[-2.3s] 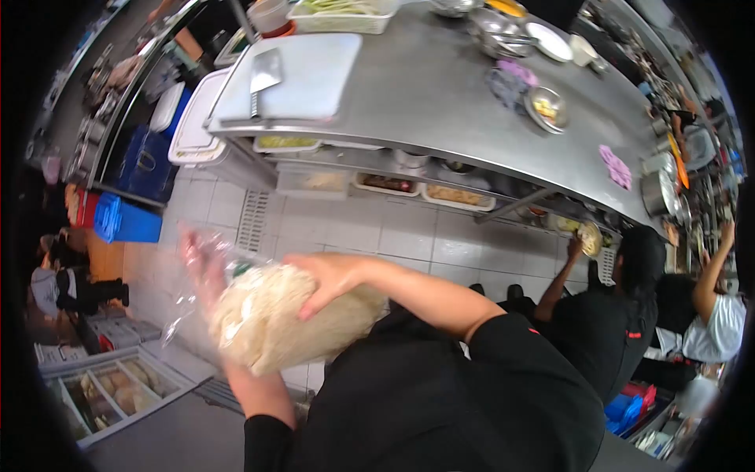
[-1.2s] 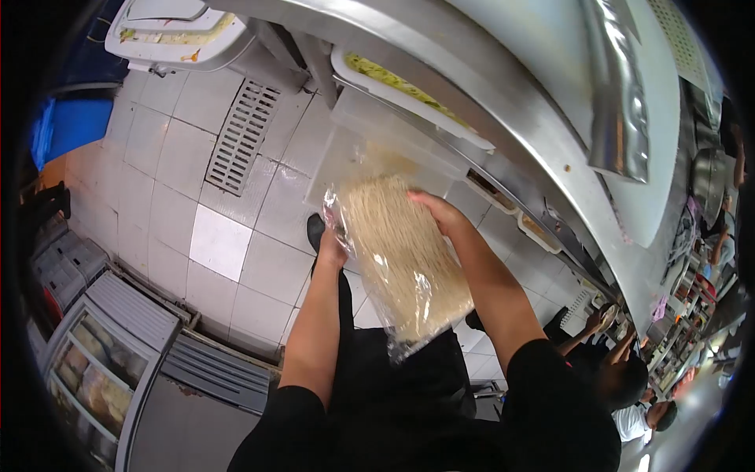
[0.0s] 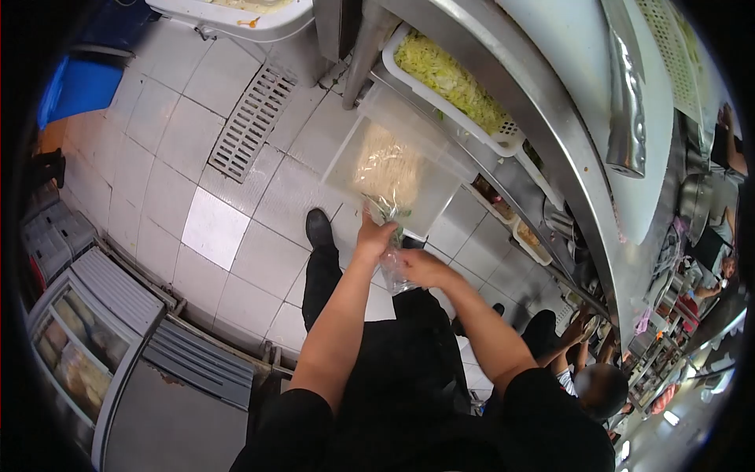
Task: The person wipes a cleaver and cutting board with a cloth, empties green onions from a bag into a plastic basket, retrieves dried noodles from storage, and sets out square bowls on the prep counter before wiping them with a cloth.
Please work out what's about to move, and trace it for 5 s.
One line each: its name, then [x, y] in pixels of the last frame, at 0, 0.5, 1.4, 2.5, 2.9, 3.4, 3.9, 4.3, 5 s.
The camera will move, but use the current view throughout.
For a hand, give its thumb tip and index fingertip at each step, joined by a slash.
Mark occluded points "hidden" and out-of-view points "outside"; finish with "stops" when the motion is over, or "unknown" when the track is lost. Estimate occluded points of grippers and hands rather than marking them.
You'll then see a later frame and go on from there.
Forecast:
clear plastic noodle bag: [389, 236] [371, 268] [334, 261] [324, 247] [290, 235] [340, 296] [349, 265] [376, 220] [397, 358]
block of dried noodles: [388, 169] [388, 169] [374, 162] [373, 160] [409, 195] [378, 235] [305, 211] [360, 136] [542, 365]
translucent plastic storage bin: [398, 165] [398, 165] [398, 165] [398, 165] [398, 165] [398, 165] [392, 165] [432, 149] [492, 200]
left hand: [393, 215]/[374, 197] [342, 287]/[349, 280] [312, 298]/[317, 290] [300, 285]/[302, 281] [278, 268]/[278, 259] [310, 255]/[325, 247] [293, 225]/[308, 212] [343, 148]/[358, 143] [445, 296]/[440, 300]
right hand: [397, 266]/[390, 259] [401, 162]/[420, 160] [393, 150]/[399, 156] [385, 148]/[385, 147] [427, 195]/[419, 186] [407, 246]/[396, 225] [445, 164]/[442, 161] [450, 168]/[441, 163] [519, 375]/[513, 350]

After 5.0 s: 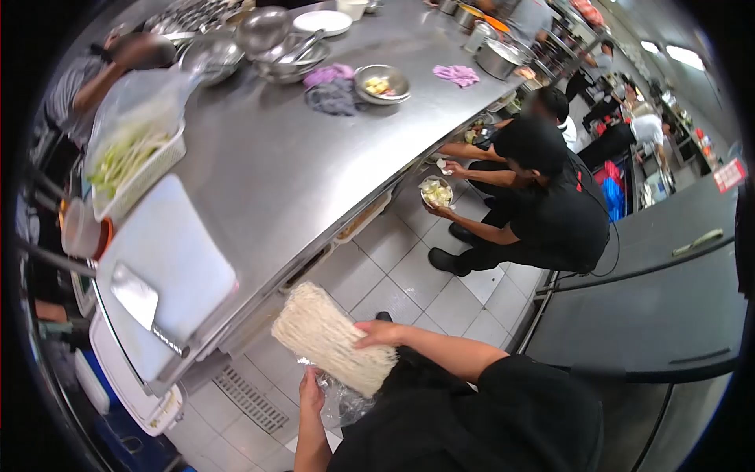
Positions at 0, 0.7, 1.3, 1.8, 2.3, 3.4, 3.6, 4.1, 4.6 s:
clear plastic noodle bag: [344, 401] [302, 364] [302, 328] [337, 311] [343, 307] [206, 248] [171, 250] [79, 328] [61, 265]
block of dried noodles: [333, 339] [451, 206] [449, 50] [406, 60] [406, 56] [394, 50] stops
left hand: [307, 365]/[318, 363] [280, 349]/[277, 348] [298, 335]/[296, 328] [337, 323]/[337, 326] [344, 322]/[345, 322] [224, 263]/[180, 249] [189, 276]/[158, 254] [86, 339]/[76, 337] [63, 274]/[55, 272]
right hand: [355, 345]/[348, 335] [496, 213]/[477, 199] [464, 50]/[462, 48] [419, 56]/[416, 57] [423, 42]/[429, 41] [192, 239]/[178, 251] [162, 237]/[153, 253] [154, 262]/[153, 254] [158, 264]/[159, 261]

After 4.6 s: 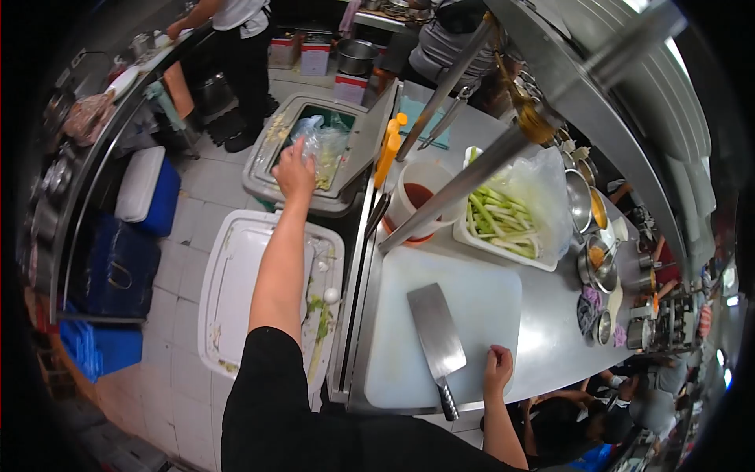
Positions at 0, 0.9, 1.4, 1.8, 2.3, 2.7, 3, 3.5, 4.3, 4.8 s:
steel cleaver: [438, 339] [438, 339] [438, 339] [457, 339] [502, 328] stops
perforated steel colander: [599, 262] [599, 262] [599, 262] [600, 264] [612, 282] [561, 339] [511, 360] [540, 289] [583, 308] [602, 269]
metal tongs: [608, 257] [608, 257] [608, 257] [608, 257] [621, 268] [556, 301] [449, 308] [409, 318] [563, 312] [599, 267]
golden fried meat piece: [597, 256] [597, 256] [597, 256] [597, 256] [602, 271] [529, 332] [462, 350] [450, 326] stops
left hand: [311, 156]/[302, 137] [323, 172]/[304, 168] [319, 324]/[315, 321] [482, 391]/[470, 374] [524, 368]/[513, 348] [561, 318]/[551, 298] [445, 332]/[442, 319] [415, 351]/[414, 341] [565, 353]/[565, 335] [523, 374]/[515, 362]
right hand: [493, 349]/[493, 347] [501, 348]/[500, 346] [610, 286]/[602, 291] [607, 281]/[601, 280] [625, 307]/[623, 306] [602, 336]/[597, 330] [563, 347]/[563, 335] [584, 304]/[591, 293] [603, 332]/[601, 328] [614, 288]/[610, 289]

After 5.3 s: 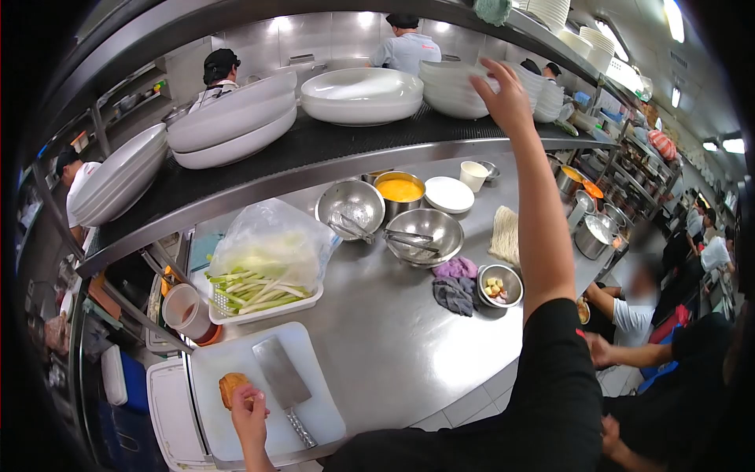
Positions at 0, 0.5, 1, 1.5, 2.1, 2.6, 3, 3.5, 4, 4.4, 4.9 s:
white square bowl: hidden [453, 68] [453, 70] [447, 67] [368, 376] [382, 400] [393, 389] [400, 372] [406, 374] [399, 374] [392, 383]
white square bowl: hidden hidden hidden hidden [369, 384] [384, 407] [396, 395] [403, 378] [408, 378] [401, 379] [392, 387]
left hand: [259, 392]/[249, 384] [258, 405]/[249, 399] [253, 404]/[247, 398] [259, 399]/[254, 392] [345, 386]/[349, 364] [362, 411]/[363, 386] [375, 400]/[374, 378] [384, 377]/[375, 371] [381, 376]/[381, 398] [378, 363]/[371, 356] [365, 381]/[354, 377]
right hand: [475, 71]/[484, 61] [451, 63]/[457, 67] [469, 65]/[466, 65] [465, 65]/[476, 46] [399, 415]/[399, 408] [408, 378]/[416, 375] [416, 366]/[427, 362] [418, 348]/[426, 344] [438, 335]/[440, 334] [423, 362]/[425, 350] [419, 366]/[425, 362]

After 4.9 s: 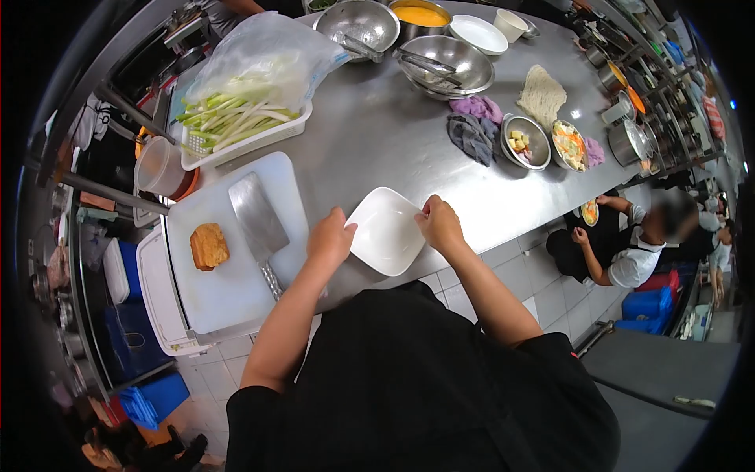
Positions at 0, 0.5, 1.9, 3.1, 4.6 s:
white square bowl: [386, 230] [379, 243] [436, 175] [409, 205] [409, 205]
white square bowl: [386, 235] [378, 246] [374, 234] [344, 215] [344, 215]
right hand: [421, 213]/[428, 209] [412, 231]/[421, 229] [462, 176]/[464, 172] [546, 131]/[549, 111] [433, 193]/[421, 174]

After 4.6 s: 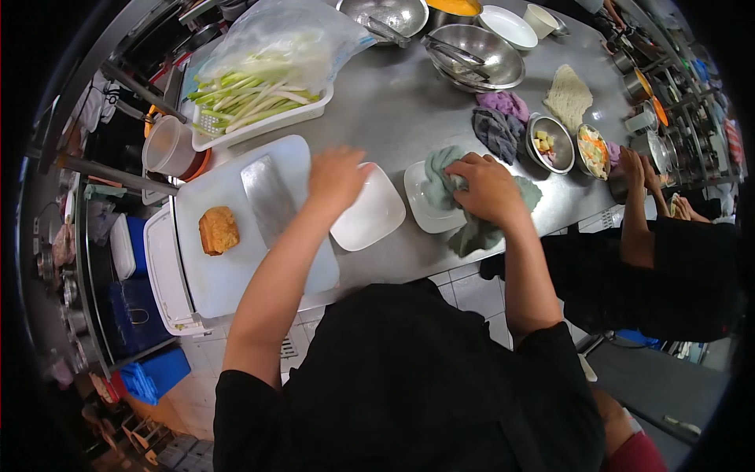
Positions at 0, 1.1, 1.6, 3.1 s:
white square bowl: [429, 198] [429, 198] [441, 195] [418, 222]
green cloth: [472, 201] [439, 190] [487, 282] hidden
left hand: [369, 167]/[361, 156] [365, 167]/[357, 162] [425, 163]/[417, 159] [238, 271]/[226, 250]
right hand: [457, 193]/[447, 171] [462, 198]/[447, 179] [506, 267]/[484, 263] unknown

